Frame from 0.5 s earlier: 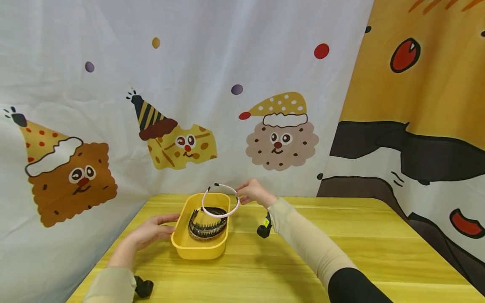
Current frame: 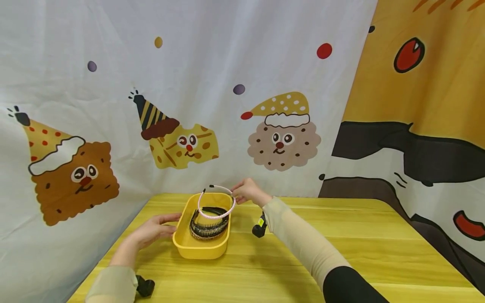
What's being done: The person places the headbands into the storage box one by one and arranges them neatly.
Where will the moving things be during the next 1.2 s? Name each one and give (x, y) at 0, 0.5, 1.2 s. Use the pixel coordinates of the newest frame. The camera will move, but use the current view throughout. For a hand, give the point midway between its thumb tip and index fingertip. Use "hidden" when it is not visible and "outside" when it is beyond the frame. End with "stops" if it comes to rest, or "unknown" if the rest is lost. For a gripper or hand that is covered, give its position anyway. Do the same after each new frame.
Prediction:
pink headband: (217, 203) (213, 208) (211, 212)

